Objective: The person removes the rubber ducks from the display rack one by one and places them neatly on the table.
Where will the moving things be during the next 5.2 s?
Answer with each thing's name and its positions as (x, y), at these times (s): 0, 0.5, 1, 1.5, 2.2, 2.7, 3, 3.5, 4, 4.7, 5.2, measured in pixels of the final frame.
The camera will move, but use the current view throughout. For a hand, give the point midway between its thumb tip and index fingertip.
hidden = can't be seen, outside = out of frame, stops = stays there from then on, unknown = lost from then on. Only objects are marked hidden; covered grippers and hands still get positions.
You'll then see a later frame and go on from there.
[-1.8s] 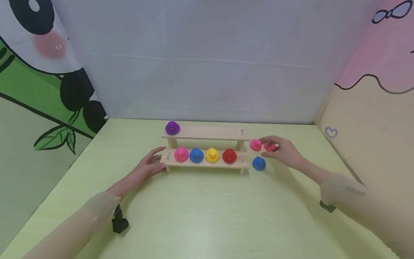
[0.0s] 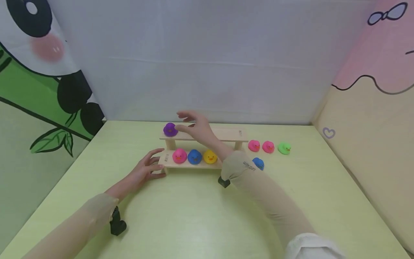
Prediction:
purple rubber duck: (170, 129) (170, 129) (170, 129) (171, 129) (187, 128) (211, 128) (224, 132) (248, 143) (265, 153) (275, 160) (274, 164)
right hand: (171, 120) (163, 126) (164, 126) (165, 126) (181, 126) (206, 126) (220, 131) (245, 143) (263, 153) (270, 160) (270, 164)

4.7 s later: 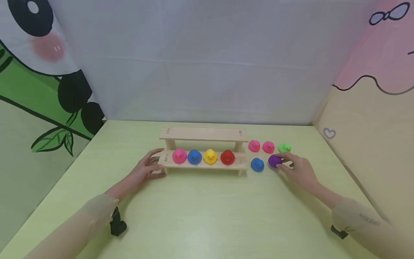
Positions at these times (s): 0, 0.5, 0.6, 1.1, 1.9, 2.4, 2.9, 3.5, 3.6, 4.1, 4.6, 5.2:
right hand: (270, 160) (270, 164) (270, 164) (269, 162) (249, 154) (233, 155) (222, 156) (220, 156) (220, 156) (220, 156) (222, 156) (227, 157)

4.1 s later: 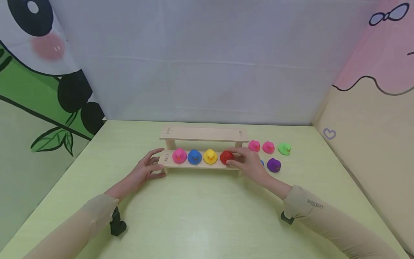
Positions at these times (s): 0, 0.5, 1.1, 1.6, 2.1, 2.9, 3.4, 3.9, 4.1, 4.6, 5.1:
red rubber duck: (227, 158) (228, 158) (233, 159) (242, 160) (260, 158) (290, 157) (292, 166) stops
right hand: (220, 157) (222, 157) (227, 157) (237, 158) (256, 157) (284, 156) (287, 164) stops

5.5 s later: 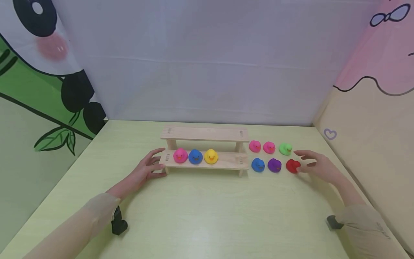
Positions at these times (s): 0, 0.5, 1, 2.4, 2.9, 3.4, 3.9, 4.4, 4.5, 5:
yellow rubber duck: (211, 157) (211, 157) (211, 157) (211, 156) (211, 157) (211, 156) (215, 164) (224, 177) (226, 180) (238, 189)
right hand: (288, 160) (278, 151) (253, 149) (205, 155) (204, 156) (205, 155) (209, 162) (218, 176) (220, 178) (231, 188)

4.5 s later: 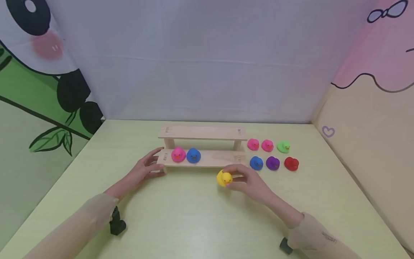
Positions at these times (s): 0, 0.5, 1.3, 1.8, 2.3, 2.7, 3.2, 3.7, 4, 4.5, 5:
yellow rubber duck: (224, 178) (236, 188) (254, 189) (259, 184) (261, 184) stops
right hand: (218, 177) (229, 187) (247, 188) (253, 184) (256, 183) (256, 183) (254, 178) (251, 170) (246, 167) (229, 163) (208, 160)

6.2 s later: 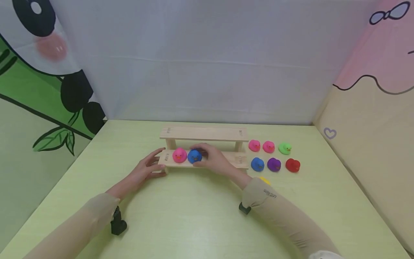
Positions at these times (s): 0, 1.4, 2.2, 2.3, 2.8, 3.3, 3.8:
blue rubber duck: (195, 157) (222, 163) (258, 167) (261, 169) (275, 178) (280, 185) (280, 185)
right hand: (186, 156) (215, 164) (250, 167) (253, 169) (265, 177) (271, 184) (270, 184)

